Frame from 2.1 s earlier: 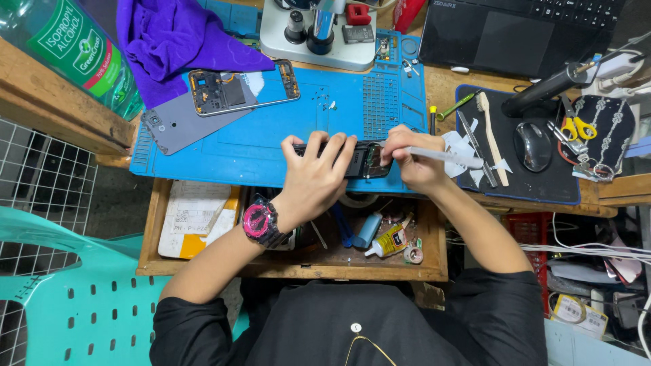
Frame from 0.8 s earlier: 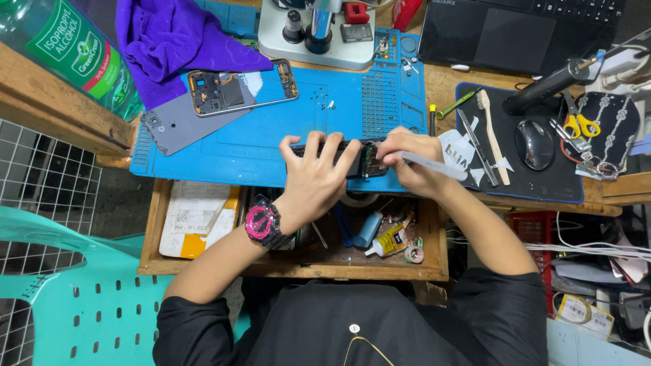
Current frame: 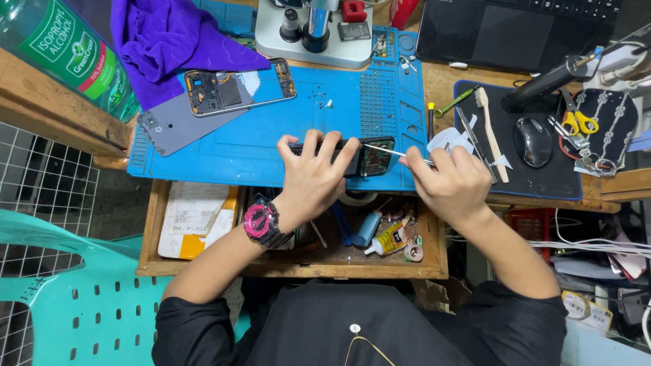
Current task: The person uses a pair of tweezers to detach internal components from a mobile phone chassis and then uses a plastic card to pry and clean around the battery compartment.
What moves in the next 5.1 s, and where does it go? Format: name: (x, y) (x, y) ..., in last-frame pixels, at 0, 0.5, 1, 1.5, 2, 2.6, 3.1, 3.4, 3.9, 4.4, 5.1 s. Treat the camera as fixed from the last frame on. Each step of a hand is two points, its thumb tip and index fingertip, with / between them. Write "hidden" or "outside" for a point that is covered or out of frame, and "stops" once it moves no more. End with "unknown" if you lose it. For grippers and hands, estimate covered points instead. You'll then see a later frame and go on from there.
opened black phone with exposed battery: (343, 158) (343, 157) (342, 156) (339, 156) (339, 156) (349, 166) (356, 168) (353, 167) (345, 165) stops
silver metal tweezers: (400, 155) (397, 152) (383, 146) (372, 136) (427, 106) (379, 118) stops
thin white plastic card: (448, 142) (448, 142) (448, 142) (448, 142) (448, 142) (473, 147) (488, 150) (429, 182) (389, 165) (372, 166) (374, 153)
left hand: (335, 177)/(355, 140) (336, 182)/(354, 139) (340, 183)/(348, 130) (337, 183)/(348, 132) (339, 183)/(349, 133) (345, 172)/(370, 152) (345, 177)/(362, 150) (344, 175)/(358, 148) (343, 174)/(351, 143) (349, 170)/(346, 141) (346, 168)/(342, 140)
right hand: (404, 158)/(414, 153) (405, 149)/(414, 151) (405, 141)/(414, 152) (383, 137)/(407, 133) (438, 115)/(460, 122) (427, 146)/(428, 132) (474, 142)/(491, 147) (416, 171)/(404, 162) (386, 152)/(375, 146) (378, 155)/(367, 146) (376, 146)/(367, 138)

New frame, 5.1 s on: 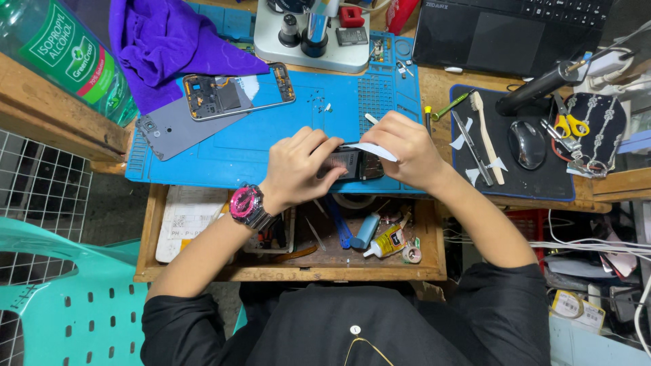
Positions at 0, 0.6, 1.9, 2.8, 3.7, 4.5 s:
opened black phone with exposed battery: (338, 165) (336, 166) (337, 168) (346, 169) (332, 184) (327, 175)
thin white plastic card: (372, 150) (370, 148) (373, 152) (406, 149) (386, 191) (375, 182)
left hand: (343, 169)/(339, 141) (342, 169)/(338, 141) (328, 179)/(335, 146) (334, 167)/(337, 130) (320, 148)/(352, 144) (312, 137)/(345, 132)
right hand: (373, 147)/(364, 139) (369, 146)/(361, 138) (373, 154)/(366, 145) (393, 158)/(393, 147) (372, 195)/(372, 184) (360, 189)/(359, 170)

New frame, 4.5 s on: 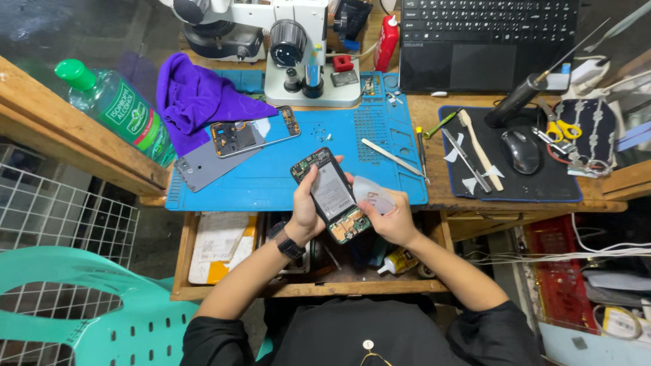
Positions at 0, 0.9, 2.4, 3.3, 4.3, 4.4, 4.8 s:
left hand: (313, 164)/(342, 157) (317, 168)/(345, 163) (321, 173)/(346, 167) (328, 174)/(351, 167) (322, 167)/(348, 162) (323, 167)/(349, 163) (330, 181)/(349, 163)
right hand: (360, 203)/(357, 187) (363, 201)/(362, 201) (360, 203)/(360, 199) (365, 204)/(365, 195) (364, 200)/(363, 185) stops

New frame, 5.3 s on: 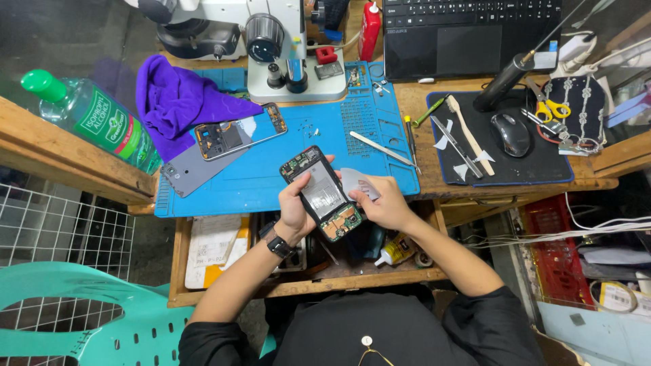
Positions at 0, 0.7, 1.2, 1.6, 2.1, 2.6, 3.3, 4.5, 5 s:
left hand: (307, 171)/(331, 157) (317, 184)/(334, 159) (315, 184)/(334, 160) (309, 176)/(329, 158) (307, 180)/(323, 156) (311, 181)/(330, 158) (312, 178)/(334, 160) (319, 179)/(338, 163) (316, 183)/(335, 164)
right hand: (350, 193)/(347, 182) (349, 193)/(349, 188) (348, 191)/(357, 195) (348, 193)/(343, 182) (349, 188)/(345, 180) (348, 191)/(342, 175) (349, 197)/(343, 184) (351, 193)/(348, 181) (351, 196)/(350, 194)

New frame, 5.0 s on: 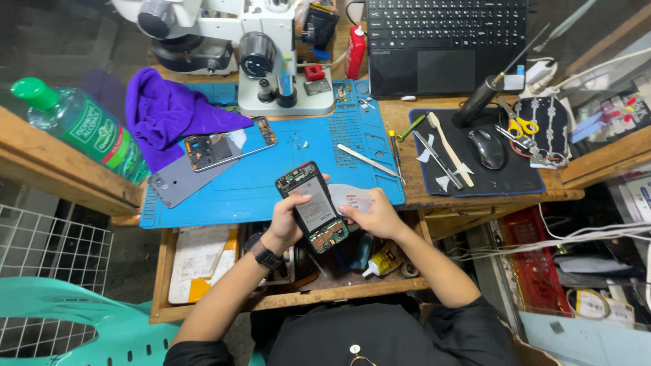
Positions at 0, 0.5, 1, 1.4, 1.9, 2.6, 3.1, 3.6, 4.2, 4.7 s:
left hand: (307, 196)/(325, 178) (301, 191)/(322, 174) (301, 190)/(318, 171) (301, 189)/(315, 170) (303, 190)/(314, 170) (308, 194)/(320, 175) (311, 200)/(324, 177) (313, 198)/(325, 175) (311, 195)/(325, 178) (307, 195)/(320, 178)
right hand: (341, 209)/(340, 207) (340, 207)/(334, 200) (340, 208)/(334, 199) (341, 206)/(338, 203) (340, 203)/(337, 199) (340, 207)/(335, 195) (340, 208)/(346, 210) (342, 208)/(337, 193) (351, 208)/(347, 200) (344, 207)/(345, 203)

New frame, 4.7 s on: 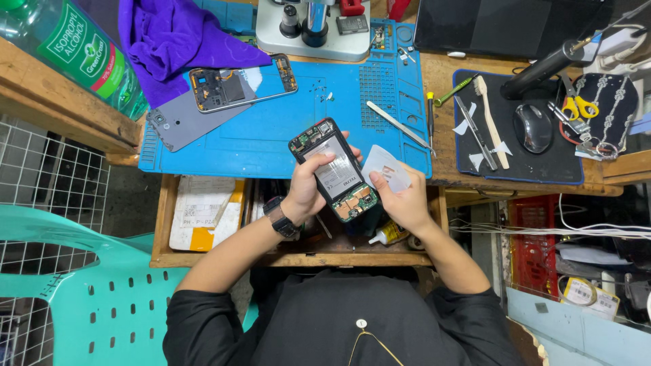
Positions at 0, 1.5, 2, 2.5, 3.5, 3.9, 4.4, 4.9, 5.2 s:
thin white plastic card: (386, 169) (389, 175) (384, 167) (385, 168) (378, 158) (378, 159) stops
left hand: (331, 153)/(347, 134) (323, 152)/(336, 131) (323, 154)/(332, 128) (323, 155)/(329, 127) (326, 157)/(331, 126) (330, 159)/(334, 127) (331, 159)/(336, 127) (331, 159)/(339, 128) (332, 158)/(342, 127)

